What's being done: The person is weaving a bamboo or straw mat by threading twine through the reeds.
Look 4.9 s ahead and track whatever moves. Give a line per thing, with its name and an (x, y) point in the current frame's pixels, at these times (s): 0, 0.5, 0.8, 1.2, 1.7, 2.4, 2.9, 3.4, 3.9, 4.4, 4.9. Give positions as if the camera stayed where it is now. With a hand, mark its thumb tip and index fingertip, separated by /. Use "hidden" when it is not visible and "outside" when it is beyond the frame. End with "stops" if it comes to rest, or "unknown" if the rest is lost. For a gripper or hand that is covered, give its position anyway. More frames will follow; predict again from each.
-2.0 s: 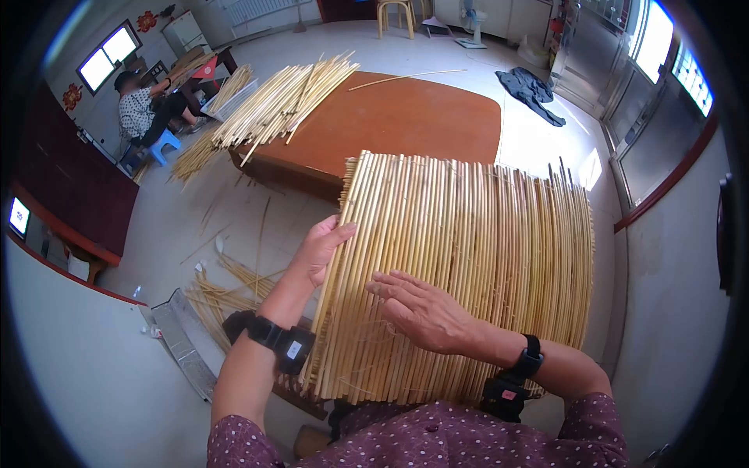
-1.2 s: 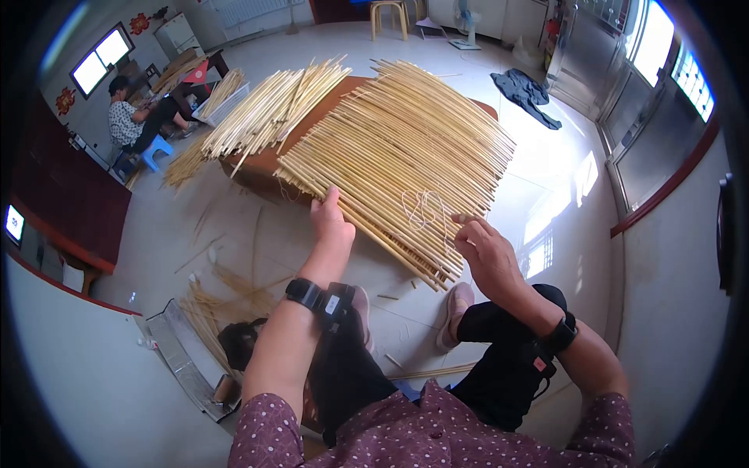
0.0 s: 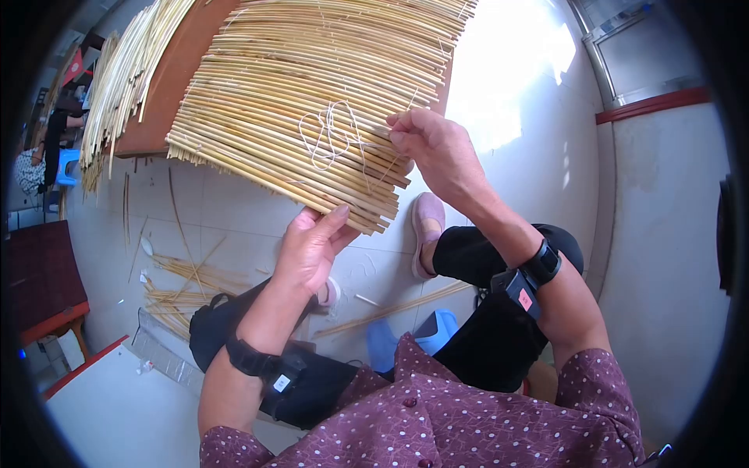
woven reed mat: (322, 94) (323, 91) (325, 77) (320, 72) (315, 69) (317, 67) (329, 69) (323, 71) (316, 67) stops
white twine with needle: (331, 135) (323, 132) (298, 143) hidden hidden hidden (343, 119) (359, 124) (362, 109) (353, 130) (507, 274)
left hand: (342, 205)/(343, 191) (345, 208)/(345, 190) (355, 205)/(355, 196) (268, 166)/(284, 161) (252, 166)/(264, 158) (182, 168)/(191, 173) (191, 150)/(201, 144) (190, 165)/(197, 158) (182, 172)/(191, 164) (146, 182)/(149, 183) (351, 253)/(348, 246)
right hand: (399, 138)/(398, 133) (349, 143)/(348, 137) (287, 121)/(288, 114) (268, 122)/(272, 121) (279, 116)/(283, 116) (281, 126)/(284, 119) (274, 153)/(278, 146) (289, 155)/(288, 152) (312, 142)/(312, 141) (348, 98)/(345, 96) (582, 247)/(568, 257)

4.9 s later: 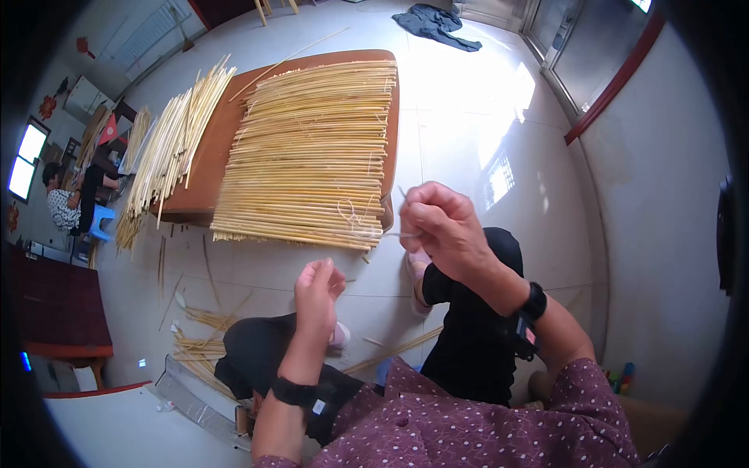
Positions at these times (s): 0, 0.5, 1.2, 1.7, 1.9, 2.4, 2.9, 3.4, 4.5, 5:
woven reed mat: (310, 152) (310, 152) (310, 152) (310, 152) (310, 152) (308, 162) (315, 176) (306, 164) (318, 170) (321, 170)
white twine with needle: (363, 222) (450, 316) (299, 289) (270, 267) (288, 236) (305, 156) (307, 164) (313, 151) (314, 148) (319, 147)
left hand: (326, 262)/(326, 260) (343, 364)/(350, 366) (235, 335)/(243, 337) (214, 264)/(218, 264) (213, 234)/(218, 236) (237, 224)/(249, 224) (218, 204)/(227, 203) (268, 150)/(258, 129) (318, 106)/(302, 93) (319, 102)/(308, 92)
right hand: (413, 204)/(405, 211) (546, 237)/(538, 242) (492, 159)/(486, 163) (424, 37)/(421, 43) outside/(352, 0) (335, 83)/(336, 86) (366, 139)/(369, 143) (339, 136)/(341, 138) (336, 144)/(336, 146) (336, 142)/(338, 143)

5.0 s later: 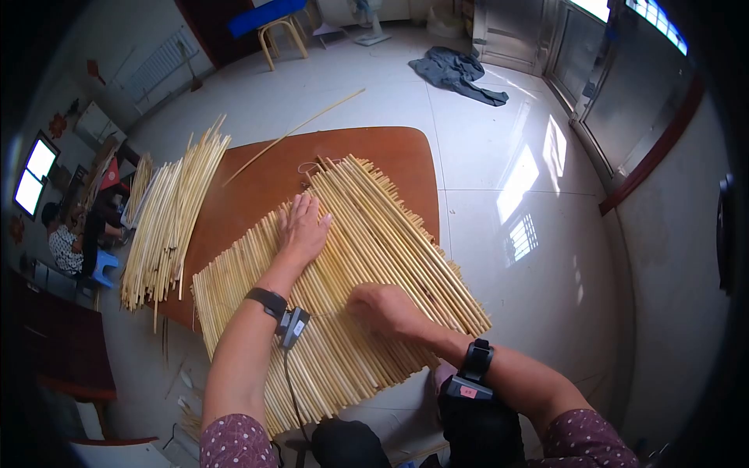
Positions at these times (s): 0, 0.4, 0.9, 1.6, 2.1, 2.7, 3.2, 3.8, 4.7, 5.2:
woven reed mat: (334, 292) (333, 291) (333, 289) (310, 299) stops
white twine with needle: (330, 315) (330, 313) (331, 315) (316, 279) (286, 247) (285, 243) (265, 274) (287, 458) outside outside
left hand: (328, 218)/(313, 199) (331, 217)/(321, 195) (346, 215)/(330, 189) (224, 343)/(238, 348) (187, 322)/(195, 326) (190, 280)/(191, 280) (181, 318)/(183, 316) outside outside outside
right hand: (353, 310)/(355, 307) (353, 309)/(354, 304) (351, 311)/(352, 304) (352, 221)/(349, 229) (369, 170)/(367, 175) (363, 212)/(368, 213) (347, 242)/(352, 245) outside outside outside

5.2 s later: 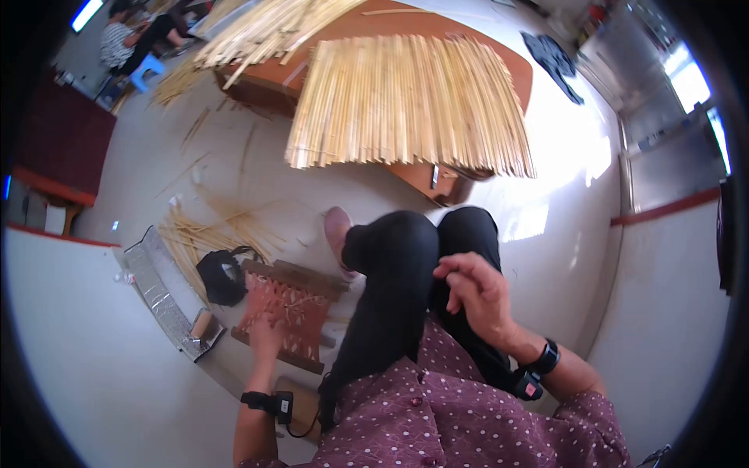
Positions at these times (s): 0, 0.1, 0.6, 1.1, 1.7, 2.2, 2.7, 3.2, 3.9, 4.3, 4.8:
short length of white twine: hidden hidden hidden hidden (399, 255) (361, 282) (401, 258) (482, 211) (415, 263) (458, 225) (416, 192)
left hand: (279, 323)/(272, 319) (270, 318)/(263, 314) (337, 243)/(335, 226) (387, 225)/(387, 214) (388, 253)/(381, 250) (357, 297)/(357, 294) (399, 266)/(394, 271) (483, 204)/(467, 211) (307, 211)/(307, 200) (424, 222)/(423, 227) (329, 174)/(329, 176)
right hand: (458, 268)/(449, 257) (510, 249)/(502, 241) (480, 326)/(477, 323) (483, 293)/(479, 291) (449, 257)/(445, 256) (482, 289)/(477, 290) (526, 276)/(520, 276) (584, 232)/(574, 221) (523, 262)/(516, 262) (505, 235)/(505, 242) (521, 221)/(518, 226)

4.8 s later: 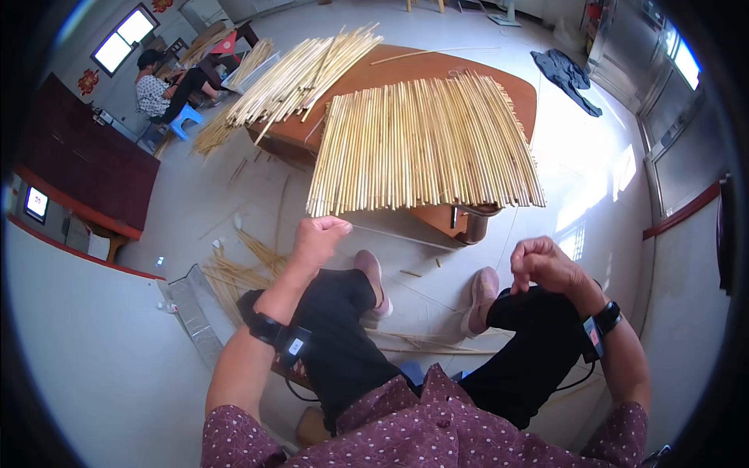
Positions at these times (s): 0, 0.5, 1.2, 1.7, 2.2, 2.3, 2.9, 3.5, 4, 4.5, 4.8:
short length of white twine: (421, 242) (427, 218) (417, 200) (418, 206) (417, 203) (418, 203) (445, 202) (432, 201) (421, 198) stops
left hand: (349, 227)/(350, 229) (313, 213)/(314, 215) (305, 205)/(305, 207) (308, 200)/(306, 201) (311, 208)/(309, 208) (312, 209)/(310, 209) (300, 210)/(301, 211) (307, 203)/(308, 207) (301, 204)/(303, 204) (309, 210)/(308, 212) (307, 210)/(308, 213)
right hand: (518, 264)/(516, 270) (532, 225)/(531, 231) (530, 204)/(530, 208) (531, 200)/(531, 205) (532, 197)/(532, 201) (535, 196)/(536, 200) (551, 197)/(548, 198) stops

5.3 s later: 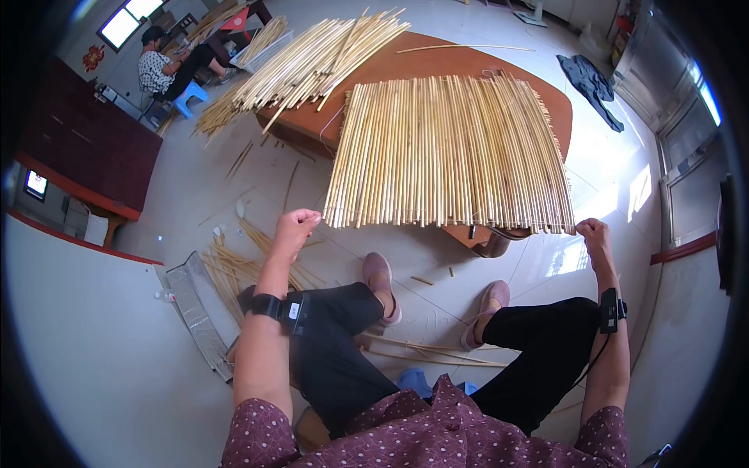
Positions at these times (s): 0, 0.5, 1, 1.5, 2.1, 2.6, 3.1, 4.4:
short length of white twine: (449, 218) (449, 217) (469, 216) (471, 219) (467, 208) (457, 84) (452, 81) (438, 77)
left hand: (319, 217)/(320, 217) (319, 217)/(319, 216) (310, 215)/(311, 214) (312, 213)/(313, 213) (295, 206)/(294, 207) (315, 94)/(314, 97) (333, 96)/(332, 97) (338, 93)/(335, 95)
right hand: (579, 226)/(577, 229) (578, 226)/(576, 229) (578, 225)/(576, 227) (578, 229)/(574, 230) (596, 208)/(594, 214) (586, 106)/(586, 112) (546, 79)/(546, 82) (526, 79)/(528, 82)

